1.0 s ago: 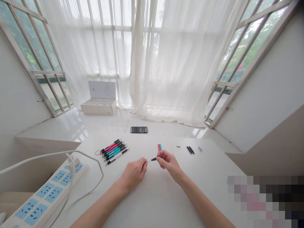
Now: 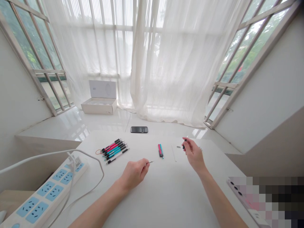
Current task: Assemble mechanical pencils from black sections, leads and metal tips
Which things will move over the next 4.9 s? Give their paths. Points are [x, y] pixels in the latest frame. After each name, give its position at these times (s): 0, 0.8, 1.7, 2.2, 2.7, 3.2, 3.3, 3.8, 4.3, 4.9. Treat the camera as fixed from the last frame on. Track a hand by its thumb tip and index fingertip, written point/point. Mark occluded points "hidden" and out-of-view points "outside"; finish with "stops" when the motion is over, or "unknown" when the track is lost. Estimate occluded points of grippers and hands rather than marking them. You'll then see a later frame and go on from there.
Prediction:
black grip section: [184, 147] [189, 150] stops
right hand: [185, 142]/[183, 140] [193, 149]/[192, 150] [180, 146]/[179, 148] [161, 160]/[158, 161] [180, 150]/[178, 149] [182, 150]/[179, 150] [182, 149]/[179, 150] [182, 150]/[179, 149] [180, 149]/[178, 149] [157, 162]/[157, 164]

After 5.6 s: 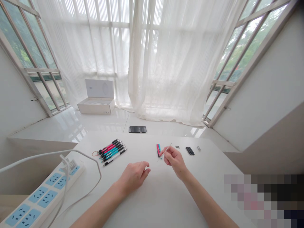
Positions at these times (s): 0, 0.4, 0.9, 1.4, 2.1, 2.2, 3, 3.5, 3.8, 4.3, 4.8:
pink pen barrel: hidden hidden [146, 165] [145, 162] [144, 160] [143, 161] [146, 160] [149, 156] [169, 140] [166, 150] [162, 151]
thin pen refill: [167, 149] [176, 152] [172, 149] [170, 149] [172, 152] stops
white pen barrel: [113, 158] [113, 158] [113, 158] [113, 158] [113, 158] [113, 158] [113, 158] [113, 158] [110, 159] [104, 160] [118, 162]
black grip section: [122, 152] [122, 152] [122, 152] [122, 152] [122, 152] [122, 152] [122, 152] [122, 152] [124, 153] [128, 154] [131, 155]
small metal pen tip: [126, 150] [126, 150] [126, 150] [126, 150] [126, 150] [126, 150] [126, 150] [126, 150] [128, 151] [131, 152] [134, 153]
left hand: [147, 169]/[149, 169] [141, 167]/[151, 160] [146, 167]/[149, 164] [144, 164]/[148, 162] [144, 157]/[141, 157] [145, 158]/[141, 158] [142, 154]/[139, 158] [142, 159]/[139, 158] [125, 155]/[125, 152] [122, 156]/[124, 155] [128, 159]/[131, 158]
right hand: [164, 152]/[164, 154] [178, 152]/[177, 154] [172, 152]/[173, 152] [172, 152]/[173, 155] [158, 159]/[157, 161] [151, 168]/[148, 167] [152, 166]/[149, 163] [157, 159]/[154, 157] [169, 147]/[167, 146] [167, 153]/[166, 153] [163, 155]/[162, 154]

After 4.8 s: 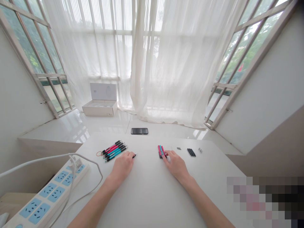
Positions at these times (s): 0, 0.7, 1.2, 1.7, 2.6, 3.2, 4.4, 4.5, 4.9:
white pen barrel: [122, 162] [144, 165] [145, 168] [147, 168] [147, 168] [146, 167] hidden hidden hidden
black grip section: [134, 156] [149, 164] [150, 168] stops
small metal pen tip: [136, 154] [154, 163] hidden hidden hidden [152, 166] [201, 154] stops
left hand: [131, 159]/[134, 159] [145, 167]/[150, 166] [147, 168]/[149, 170] [147, 170]/[152, 170] [147, 168]/[146, 171] [148, 168]/[148, 170] [147, 170]/[151, 169] [147, 170]/[151, 169] unknown
right hand: [165, 157]/[164, 155] [157, 160]/[157, 163] [154, 167]/[156, 177] [155, 169]/[158, 178] [152, 166]/[152, 173] [152, 167]/[151, 168] [203, 156]/[203, 156] stops

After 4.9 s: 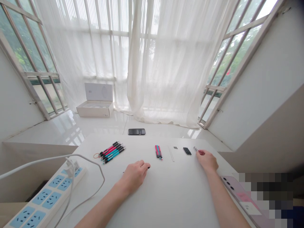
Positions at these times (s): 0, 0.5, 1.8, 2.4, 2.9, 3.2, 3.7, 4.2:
right hand: [197, 153]/[198, 152] [197, 153]/[197, 152] [152, 168]/[153, 173] [152, 166]/[151, 167] [153, 166]/[152, 169] [152, 168]/[151, 166] stops

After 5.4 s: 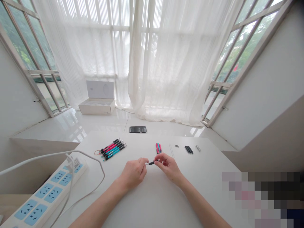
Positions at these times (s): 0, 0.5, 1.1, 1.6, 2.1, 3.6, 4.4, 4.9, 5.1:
black grip section: [152, 163] [153, 164] [194, 144] [198, 147] [186, 156] [187, 151] [186, 149] stops
left hand: [144, 166]/[148, 164] [148, 167]/[145, 170] [147, 165]/[146, 168] [147, 167]/[147, 170] [147, 168]/[147, 170] [148, 168]/[147, 171] [147, 167]/[144, 172] stops
right hand: [155, 162]/[155, 160] [157, 161]/[157, 163] [196, 145]/[198, 144] [201, 146]/[202, 146] [185, 158]/[187, 157] [185, 151]/[185, 149] [167, 157]/[164, 157] [179, 150]/[177, 150] [178, 148]/[177, 148]

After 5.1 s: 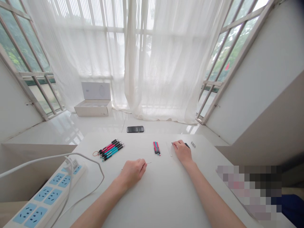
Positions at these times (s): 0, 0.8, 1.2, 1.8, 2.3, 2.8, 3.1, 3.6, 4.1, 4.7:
white pen barrel: hidden hidden hidden hidden hidden hidden hidden [146, 160] [153, 154] [149, 155]
thin pen refill: [149, 163] [147, 161] [152, 156] [174, 146] [171, 150] stops
left hand: [145, 165]/[143, 170] [145, 163]/[143, 167] [143, 162]/[142, 167] [140, 164]/[145, 162] [140, 164]/[146, 162] [140, 164]/[148, 159] [141, 162]/[147, 154] [144, 165]/[148, 155] [145, 164]/[146, 162] [145, 164]/[144, 166]
right hand: [175, 145]/[173, 146] [150, 162]/[150, 164] [158, 152]/[159, 155] [175, 146]/[174, 148] [171, 148]/[171, 151] [172, 148]/[170, 148] [169, 145]/[167, 145] [148, 161]/[147, 161] [159, 148]/[159, 149] [151, 153]/[152, 155]

